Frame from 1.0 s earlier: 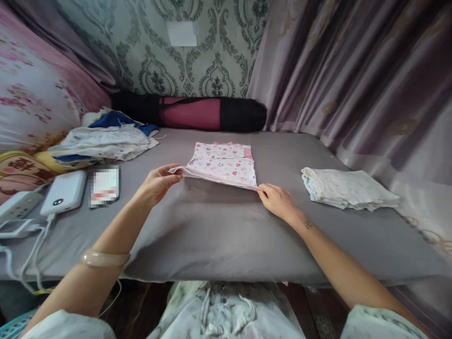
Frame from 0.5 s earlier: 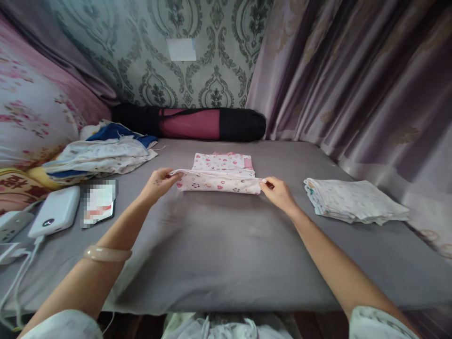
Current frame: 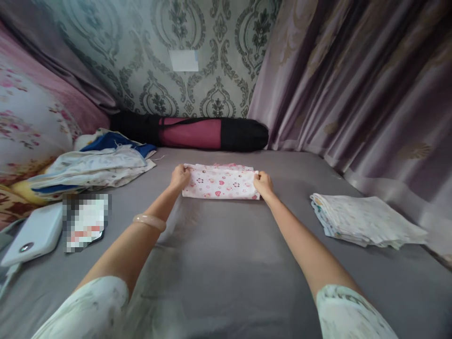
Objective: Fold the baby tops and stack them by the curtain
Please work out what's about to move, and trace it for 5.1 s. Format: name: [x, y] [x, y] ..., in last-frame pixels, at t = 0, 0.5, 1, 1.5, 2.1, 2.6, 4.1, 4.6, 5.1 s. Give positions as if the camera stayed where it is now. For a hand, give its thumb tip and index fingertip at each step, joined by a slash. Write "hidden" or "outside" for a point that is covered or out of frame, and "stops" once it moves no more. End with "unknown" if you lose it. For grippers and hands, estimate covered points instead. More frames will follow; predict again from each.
left hand: [188, 169]/[190, 171] [191, 164]/[191, 165] [194, 164]/[190, 165] [194, 166]/[188, 166] [214, 177]/[216, 170] [213, 174]/[207, 167] [211, 173]/[206, 166] [211, 172]/[206, 166] [217, 177]/[212, 169]
right hand: [257, 176]/[255, 177] [252, 166]/[252, 167] [252, 168]/[253, 169] [254, 165]/[254, 169] [218, 177]/[217, 169] [226, 175]/[228, 168] [238, 174]/[243, 167] [238, 173]/[242, 168] [231, 174]/[233, 168]

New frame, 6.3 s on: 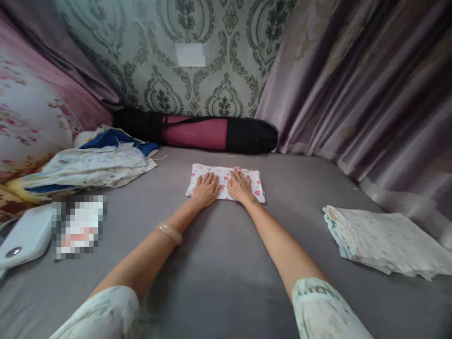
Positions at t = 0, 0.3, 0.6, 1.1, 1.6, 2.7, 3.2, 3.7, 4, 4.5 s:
left hand: [219, 186]/[217, 177] [200, 188]/[200, 179] [199, 189]/[198, 179] [197, 188]/[196, 179] [193, 187]/[194, 179] [182, 183]/[186, 174] [184, 180]/[186, 173] [198, 187]/[198, 177] [201, 190]/[202, 179] [201, 191]/[202, 180]
right hand: [230, 180]/[230, 172] [221, 176]/[222, 168] [215, 177]/[219, 169] [211, 175]/[214, 167] [202, 176]/[205, 168] [192, 173]/[194, 167] [189, 181]/[191, 174] [202, 175]/[202, 166] [204, 176]/[204, 168] [209, 175]/[211, 167]

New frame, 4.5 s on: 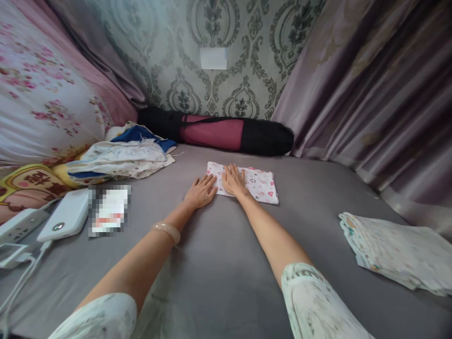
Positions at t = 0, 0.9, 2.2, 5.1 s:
right hand: [224, 174]/[226, 166] [237, 175]/[240, 169] [258, 179]/[263, 173] [277, 174]/[275, 170]

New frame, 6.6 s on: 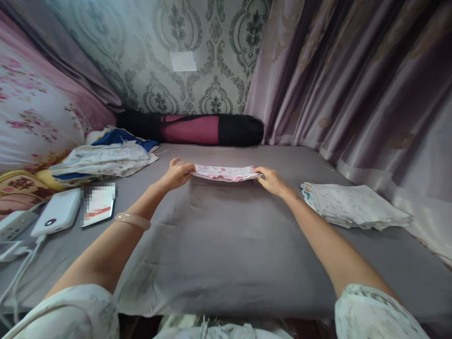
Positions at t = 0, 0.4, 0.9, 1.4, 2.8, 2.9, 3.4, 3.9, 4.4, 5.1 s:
left hand: [189, 174]/[195, 173] [185, 188]/[196, 185] [198, 182]/[199, 181] [224, 180]/[223, 172] [206, 173]/[203, 169] [204, 173]/[202, 169] [207, 171]/[204, 167] [207, 173]/[204, 169] [216, 176]/[212, 171] [220, 175]/[215, 169]
right hand: [258, 178]/[252, 174] [259, 190]/[249, 187] [253, 187]/[246, 192] [228, 179]/[225, 170] [244, 176]/[248, 170] [245, 176]/[248, 171] [242, 173]/[245, 168] [241, 175]/[244, 170] [234, 175]/[235, 170] [229, 175]/[231, 170]

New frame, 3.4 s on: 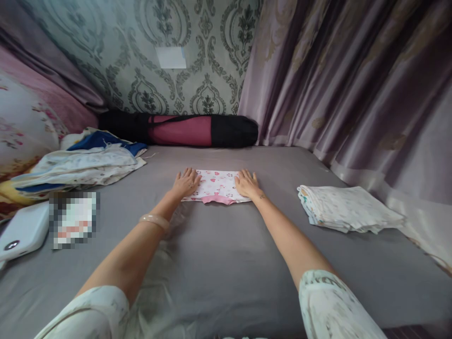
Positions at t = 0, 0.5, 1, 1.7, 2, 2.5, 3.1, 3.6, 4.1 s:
left hand: [200, 176]/[196, 171] [200, 177]/[197, 173] [210, 180]/[206, 175] [213, 180]/[208, 173] [217, 184]/[212, 178] [206, 185]/[202, 177] [191, 187]/[191, 180] [185, 185]/[183, 179] [178, 185]/[180, 179]
right hand: [236, 177]/[239, 171] [236, 178]/[239, 173] [228, 179]/[230, 173] [223, 179]/[225, 173] [220, 182]/[221, 177] [219, 182]/[220, 176] [207, 180]/[212, 173] [199, 178]/[203, 171] [195, 178]/[198, 172]

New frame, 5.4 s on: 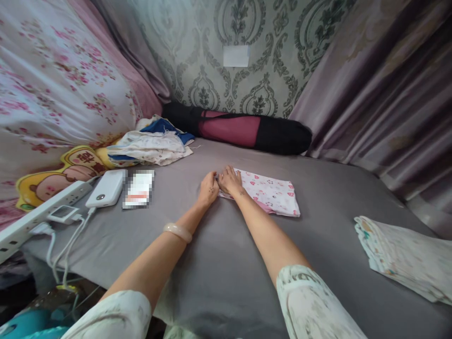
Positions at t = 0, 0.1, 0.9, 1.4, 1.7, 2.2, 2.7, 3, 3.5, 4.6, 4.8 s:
left hand: [214, 179]/[218, 173] [214, 179]/[218, 173] [230, 188]/[232, 180] unknown
right hand: [220, 175]/[223, 169] [220, 175]/[223, 169] [238, 179]/[241, 173] [246, 180]/[249, 174] [256, 184]/[259, 178] [258, 185]/[261, 180] [272, 188]/[275, 183] [273, 188]/[275, 183] [279, 187]/[281, 183] [259, 193]/[261, 184] [258, 194]/[261, 185]

